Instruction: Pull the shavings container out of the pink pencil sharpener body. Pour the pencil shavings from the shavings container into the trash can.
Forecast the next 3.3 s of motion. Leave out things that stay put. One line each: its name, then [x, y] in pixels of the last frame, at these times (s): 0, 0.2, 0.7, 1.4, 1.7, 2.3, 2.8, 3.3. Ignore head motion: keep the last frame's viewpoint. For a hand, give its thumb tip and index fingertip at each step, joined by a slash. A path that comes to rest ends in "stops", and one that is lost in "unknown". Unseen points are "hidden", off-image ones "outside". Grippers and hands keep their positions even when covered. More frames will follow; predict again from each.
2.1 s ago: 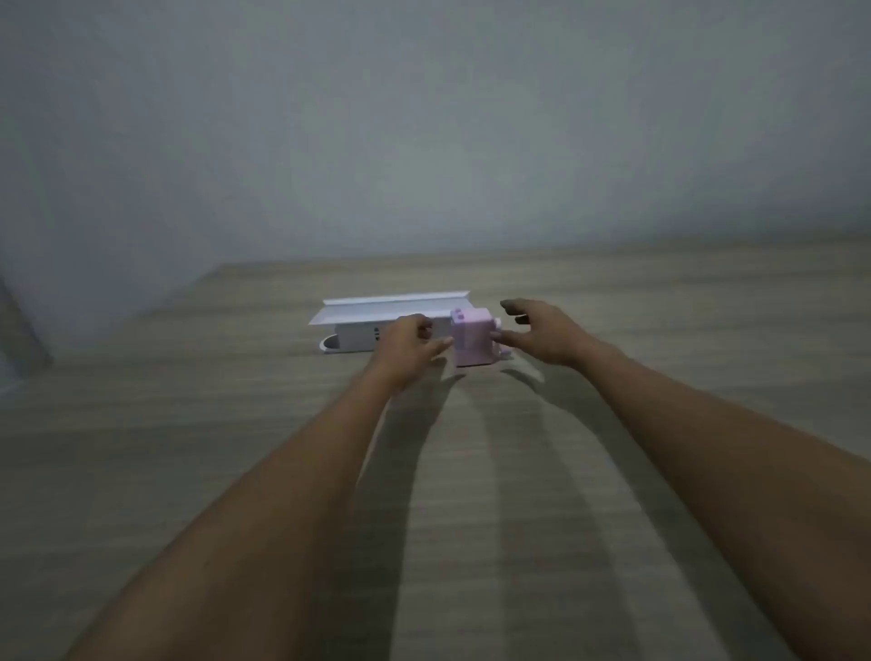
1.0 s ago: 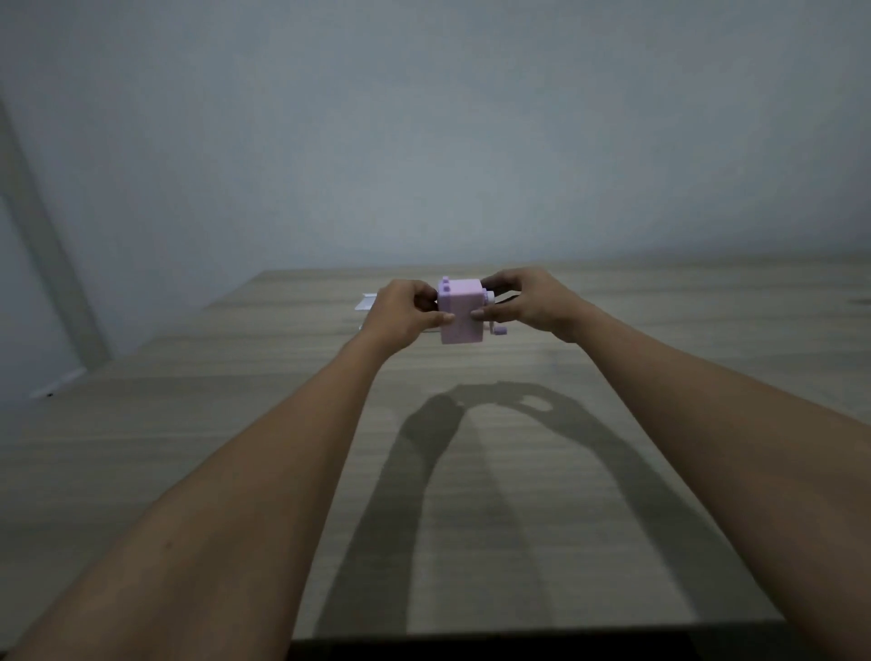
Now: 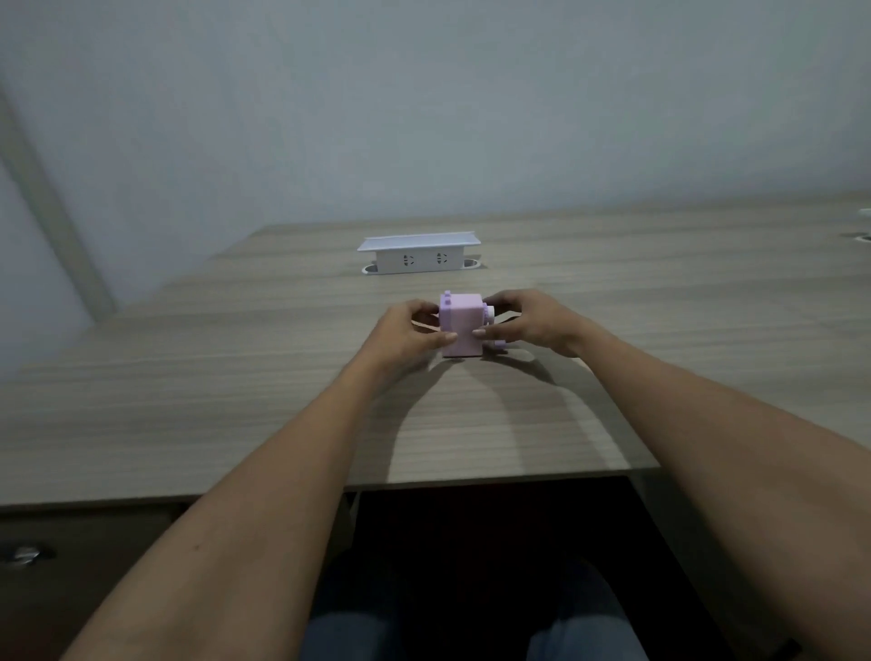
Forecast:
translucent pink shavings container: hidden hidden [437, 330] [404, 285] [450, 231] [590, 203] [868, 280] outside
left hand: [453, 340]/[446, 316] [461, 355]/[448, 320] [447, 356]/[436, 324] [401, 301]/[385, 271] [448, 251]/[432, 217] [585, 227]/[570, 203] [864, 308]/[832, 276] outside
right hand: [480, 336]/[478, 309] [480, 347]/[476, 324] [478, 350]/[471, 328] [475, 297]/[477, 266] [477, 249]/[475, 222] [622, 226]/[609, 201] outside outside

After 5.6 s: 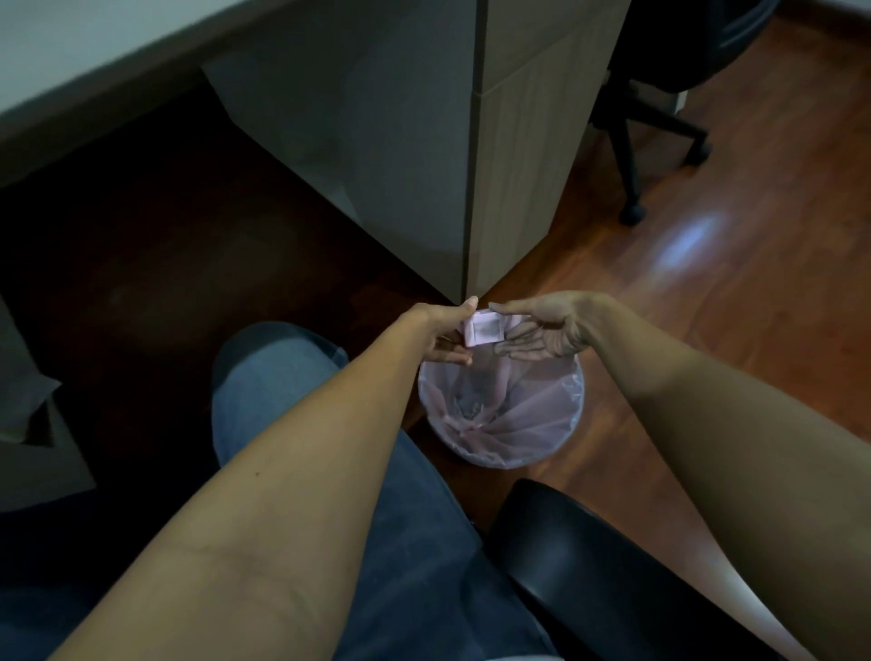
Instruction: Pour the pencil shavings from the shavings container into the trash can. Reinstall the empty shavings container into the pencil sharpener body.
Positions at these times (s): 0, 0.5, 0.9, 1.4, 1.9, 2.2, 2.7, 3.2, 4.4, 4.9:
translucent pink shavings container: [485, 327] [491, 286] [521, 167] outside outside hidden hidden outside hidden hidden
left hand: [479, 300]/[473, 334] [486, 312]/[477, 284] [523, 200]/[505, 155] outside outside unknown
right hand: [491, 310]/[497, 325] [512, 311]/[500, 284] [542, 216]/[535, 167] outside outside unknown

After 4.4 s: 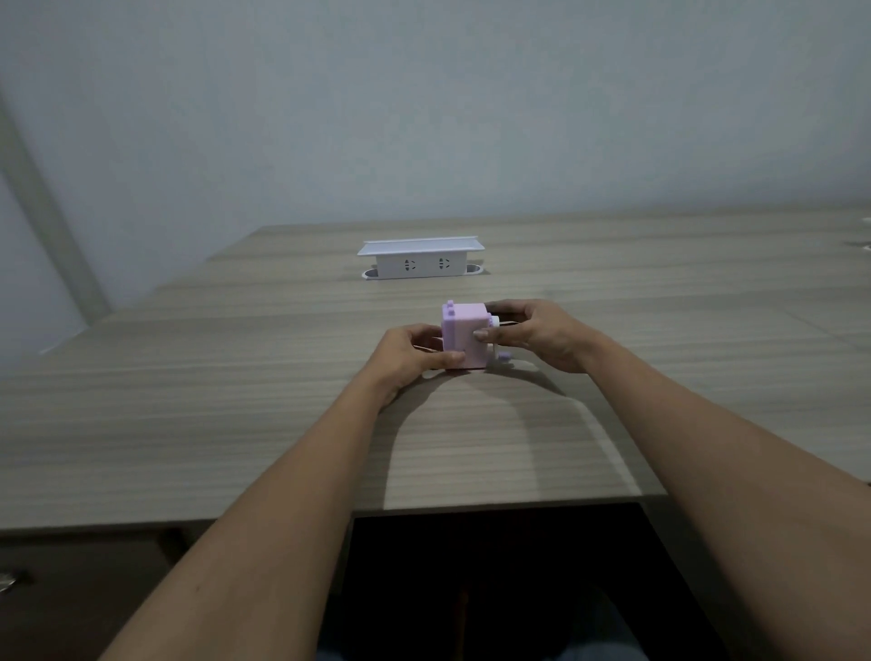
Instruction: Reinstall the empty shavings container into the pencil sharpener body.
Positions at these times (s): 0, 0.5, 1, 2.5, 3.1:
pink pencil sharpener body: [467, 335] [471, 322] [481, 273] [484, 262] [484, 262]
left hand: [460, 363]/[452, 340] [466, 339]/[459, 317] [476, 286]/[468, 271] [441, 307]/[418, 289] [417, 339]/[394, 337]
right hand: [482, 340]/[476, 315] [489, 344]/[480, 323] [493, 292]/[491, 274] [498, 295]/[507, 283] [504, 327]/[513, 336]

